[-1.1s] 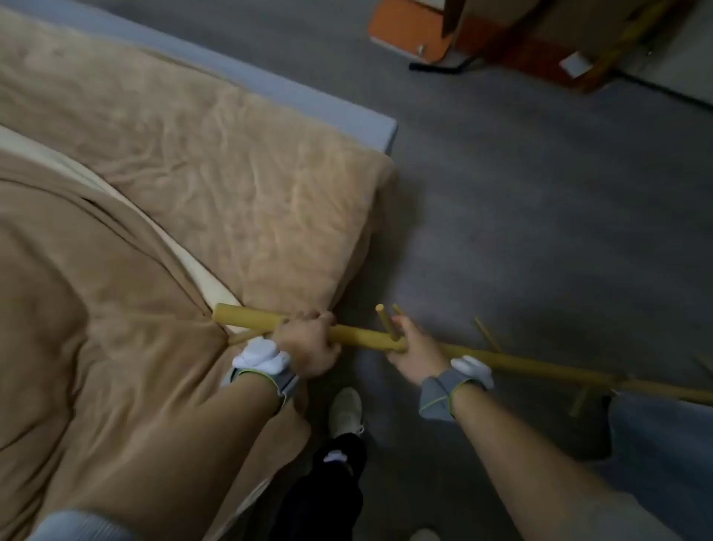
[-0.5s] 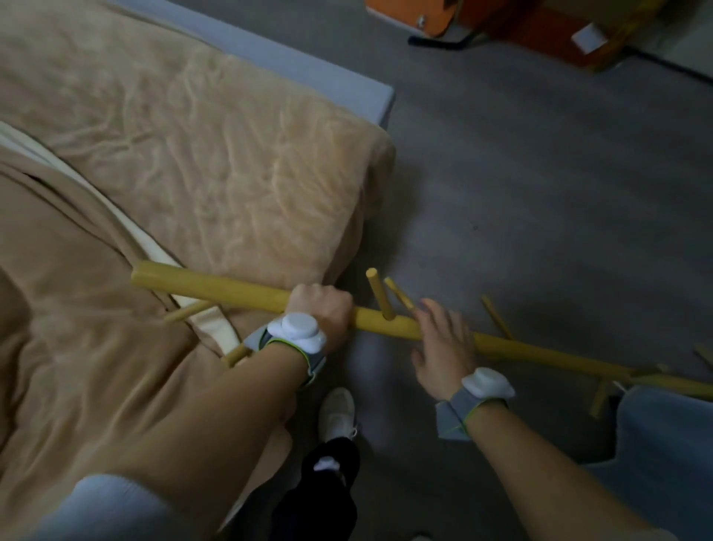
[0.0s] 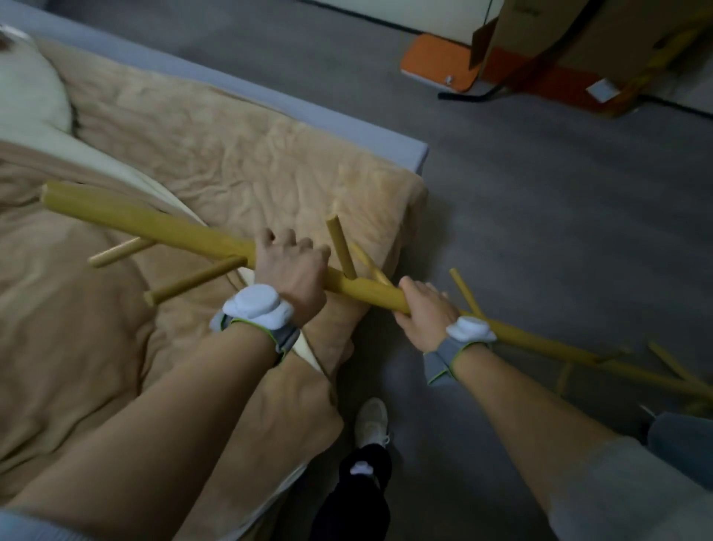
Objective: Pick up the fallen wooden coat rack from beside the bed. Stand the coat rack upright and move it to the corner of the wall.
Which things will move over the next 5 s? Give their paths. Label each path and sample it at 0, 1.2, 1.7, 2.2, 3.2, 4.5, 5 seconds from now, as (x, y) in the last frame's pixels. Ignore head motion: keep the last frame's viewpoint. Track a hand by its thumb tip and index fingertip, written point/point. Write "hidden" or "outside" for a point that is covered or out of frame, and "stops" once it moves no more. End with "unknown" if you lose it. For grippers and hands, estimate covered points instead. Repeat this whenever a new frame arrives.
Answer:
yellow wooden coat rack: (446, 313) (605, 246) outside hidden hidden outside outside
left hand: (309, 273)/(316, 270) (584, 166)/(522, 151) unknown
right hand: (397, 310)/(402, 299) (549, 251)/(532, 199) outside unknown

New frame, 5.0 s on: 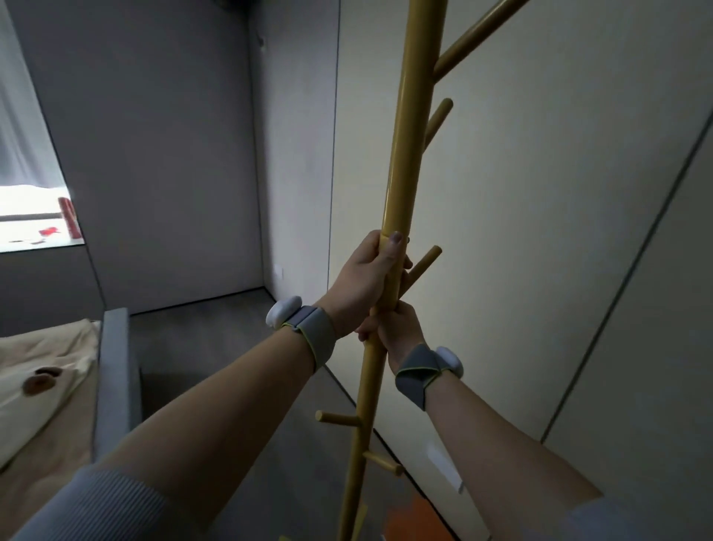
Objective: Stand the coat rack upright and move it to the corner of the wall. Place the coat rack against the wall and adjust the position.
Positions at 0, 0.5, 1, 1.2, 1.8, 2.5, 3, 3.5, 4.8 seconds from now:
yellow wooden coat rack: (379, 332) (345, 256) (289, 226) (280, 213) (274, 199) (245, 183) (247, 178) (242, 179) (242, 184)
left hand: (396, 234)/(404, 243) (352, 201)/(355, 203) (284, 185)/(286, 185) (277, 177)/(280, 177) (275, 171)/(274, 171) (246, 163)/(246, 162) (248, 161)/(249, 161) (243, 159)/(243, 161) (244, 169)/(243, 169)
right hand: (359, 328)/(367, 323) (331, 256)/(332, 250) (277, 230)/(278, 224) (270, 217)/(272, 211) (267, 204)/(268, 198) (242, 182)/(242, 180) (242, 174)/(245, 178) (238, 177)/(241, 180) (239, 185)/(244, 185)

